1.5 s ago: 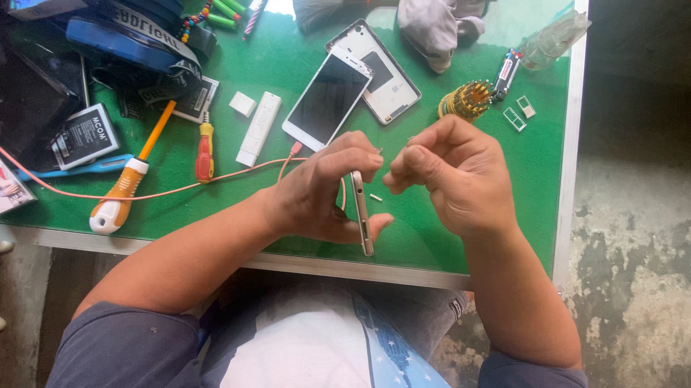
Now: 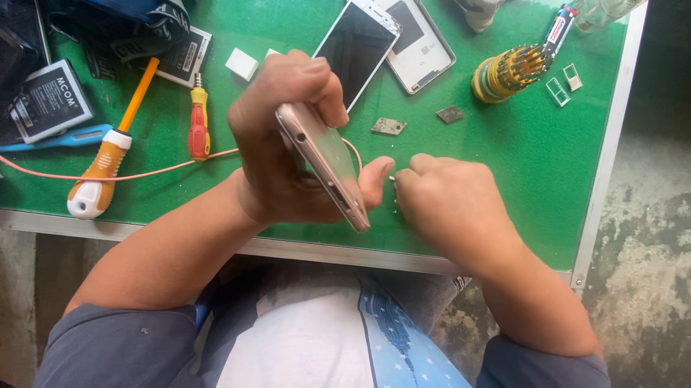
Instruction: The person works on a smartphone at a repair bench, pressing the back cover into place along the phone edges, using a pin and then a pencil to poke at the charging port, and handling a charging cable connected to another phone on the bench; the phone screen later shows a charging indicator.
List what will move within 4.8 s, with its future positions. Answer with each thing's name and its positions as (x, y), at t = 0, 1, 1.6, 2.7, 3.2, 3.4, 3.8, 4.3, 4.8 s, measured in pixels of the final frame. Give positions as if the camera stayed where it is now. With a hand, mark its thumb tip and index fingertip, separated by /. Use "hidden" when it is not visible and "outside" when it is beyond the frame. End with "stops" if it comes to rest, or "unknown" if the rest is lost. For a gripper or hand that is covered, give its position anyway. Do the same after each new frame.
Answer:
gold and white smartphone: (322, 164) (408, 171) (410, 165) (410, 163) (410, 161) (408, 155) (404, 147) (406, 153) (404, 158)
left hand: (384, 155)/(312, 75) (394, 185)/(440, 118) (407, 178)/(439, 112) (390, 183)/(436, 107) (399, 182)/(435, 105) (396, 179)/(433, 100) (402, 174)/(425, 88) (392, 167)/(427, 97) (405, 174)/(429, 103)
right hand: (406, 193)/(414, 197) (440, 195)/(441, 195) (435, 185)/(442, 188) (448, 167)/(440, 183) (441, 174)/(436, 182) (439, 174)/(442, 182) (446, 163)/(438, 171) (436, 171)/(447, 182) (448, 169)/(443, 177)

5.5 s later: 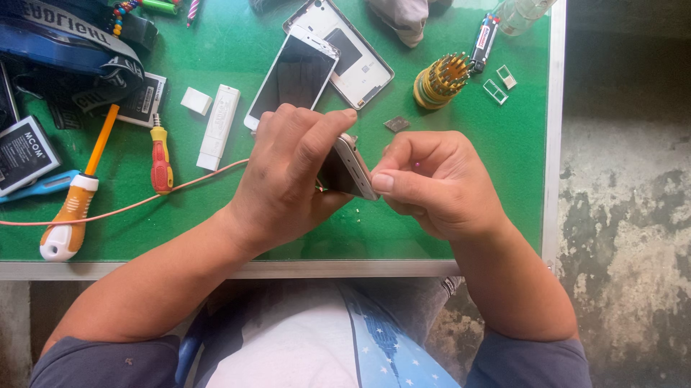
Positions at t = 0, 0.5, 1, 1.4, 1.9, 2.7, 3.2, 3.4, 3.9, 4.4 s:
left hand: (351, 189)/(351, 117) (354, 194)/(352, 104) (352, 198)/(357, 105) (351, 197)/(359, 108) (352, 194)/(366, 112) (362, 192)/(356, 115) (365, 195)/(349, 109) (372, 201)/(352, 111) (377, 205)/(349, 115) (380, 202)/(349, 117)
right hand: (385, 178)/(389, 183) (394, 184)/(382, 174) (388, 179)/(384, 177) (387, 181)/(385, 179) (387, 188)/(389, 188) (392, 185)/(377, 185) (368, 220)/(379, 181) (367, 211)/(378, 184) (371, 209)/(382, 187) (371, 205)/(381, 186)

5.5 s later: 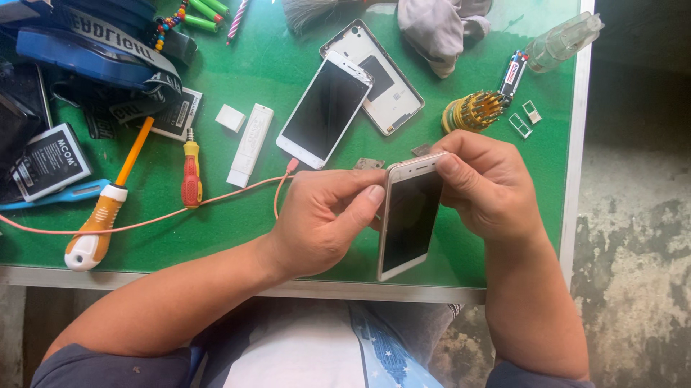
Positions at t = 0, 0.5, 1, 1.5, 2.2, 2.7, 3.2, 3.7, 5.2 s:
gold and white smartphone: (410, 216) (412, 227) (410, 226) (411, 231) (404, 216) (406, 209) (408, 203) (405, 198) (397, 192)
left hand: (377, 194)/(402, 179) (382, 195)/(405, 184) (383, 197)/(409, 181) (390, 204)/(410, 185) (384, 192)/(406, 176) (379, 188)/(399, 173) (378, 188)/(396, 173) (375, 188)/(398, 177) (400, 211)/(419, 164)
right hand: (450, 158)/(433, 166) (435, 153)/(418, 171) (430, 151)/(414, 169) (421, 156)/(404, 174) (434, 147)/(417, 153) (440, 146)/(430, 151) (442, 144)/(433, 154) (454, 153)/(440, 158) (446, 153)/(437, 161)

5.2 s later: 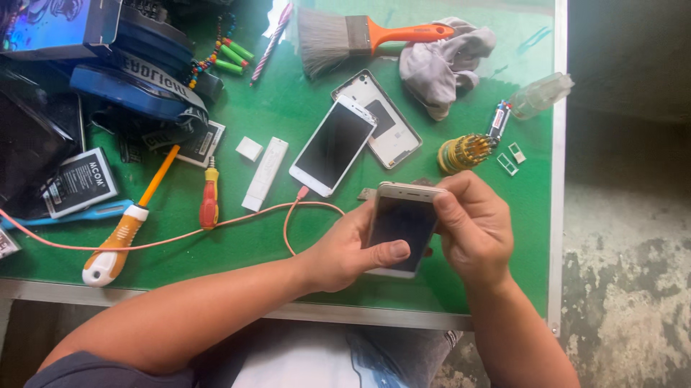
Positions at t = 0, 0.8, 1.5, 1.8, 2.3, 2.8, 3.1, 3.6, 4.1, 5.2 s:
gold and white smartphone: (402, 228) (329, 178) (348, 180) (341, 181) (335, 185) (342, 197) (345, 198) (348, 196) (344, 188) (349, 183)
flat metal pry blade with a hole: (367, 194) (367, 194) (383, 219) (389, 229) (386, 229) (386, 229) (386, 229) (386, 229) hidden hidden
left hand: (404, 247)/(422, 203) (289, 180)/(359, 165) (294, 178)/(369, 166) (282, 175)/(364, 169) (281, 188)/(358, 178) (294, 193)/(364, 179) (300, 191)/(366, 176) (313, 193)/(371, 178) (302, 180)/(365, 167) (294, 150)/(381, 179)
right hand: (447, 194)/(439, 201) (413, 239)/(411, 219) (386, 222)/(397, 216) (385, 233)/(395, 224) (424, 269)/(414, 235) (412, 306)/(412, 262) (390, 304)/(389, 262) (471, 267)/(479, 264) (376, 232)/(390, 226) (382, 220)/(392, 206)

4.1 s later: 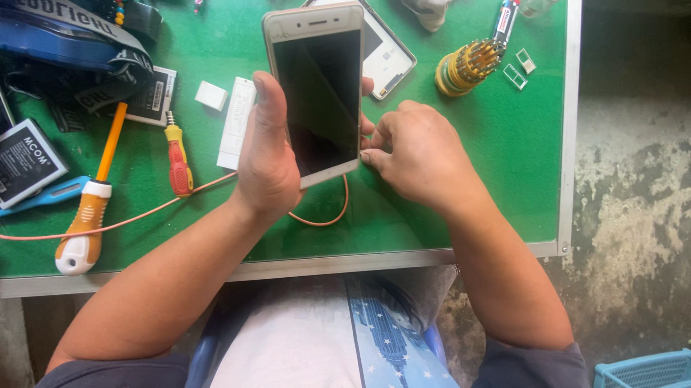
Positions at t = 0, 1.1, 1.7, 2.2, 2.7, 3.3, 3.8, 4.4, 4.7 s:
gold and white smartphone: (317, 95) (324, 91) (324, 88) (326, 88) (324, 87) (377, 145) (390, 157) (385, 158) (381, 161)
flat metal pry blade with a hole: hidden hidden (388, 143) hidden hidden (495, 35) (457, 81) (412, 137) (410, 136)
left hand: (255, 82)/(343, 68) (241, 46)/(366, 83) (241, 43)/(357, 59) (245, 48)/(370, 83) (248, 47)/(360, 55) (345, 132)/(401, 94) (354, 159)/(415, 125) (355, 166)/(412, 130) (354, 167)/(415, 132)
right hand: (367, 158)/(383, 150) (372, 144)/(383, 125) (390, 160)/(372, 142) (393, 159)/(389, 138) (390, 158)/(375, 139) (474, 45)/(480, 14) (451, 106)/(464, 92) (413, 156)/(420, 142) (412, 151)/(420, 137)

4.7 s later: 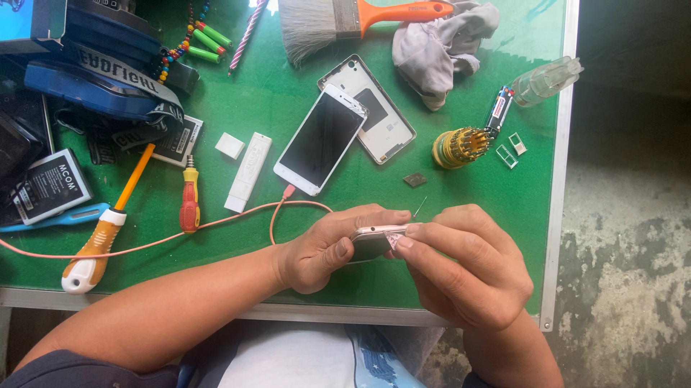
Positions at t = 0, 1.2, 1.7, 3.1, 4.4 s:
flat metal pry blade with a hole: (394, 239) (390, 221) (390, 222) (391, 221) (389, 216)
left hand: (349, 248)/(404, 216) (350, 232)/(401, 206) (350, 229)/(402, 210) (355, 227)/(404, 210) (350, 230)/(400, 206)
right hand: (399, 239)/(404, 234) (407, 229)/(399, 218) (413, 226)/(402, 213) (412, 222)/(402, 210) (410, 220)/(401, 212)

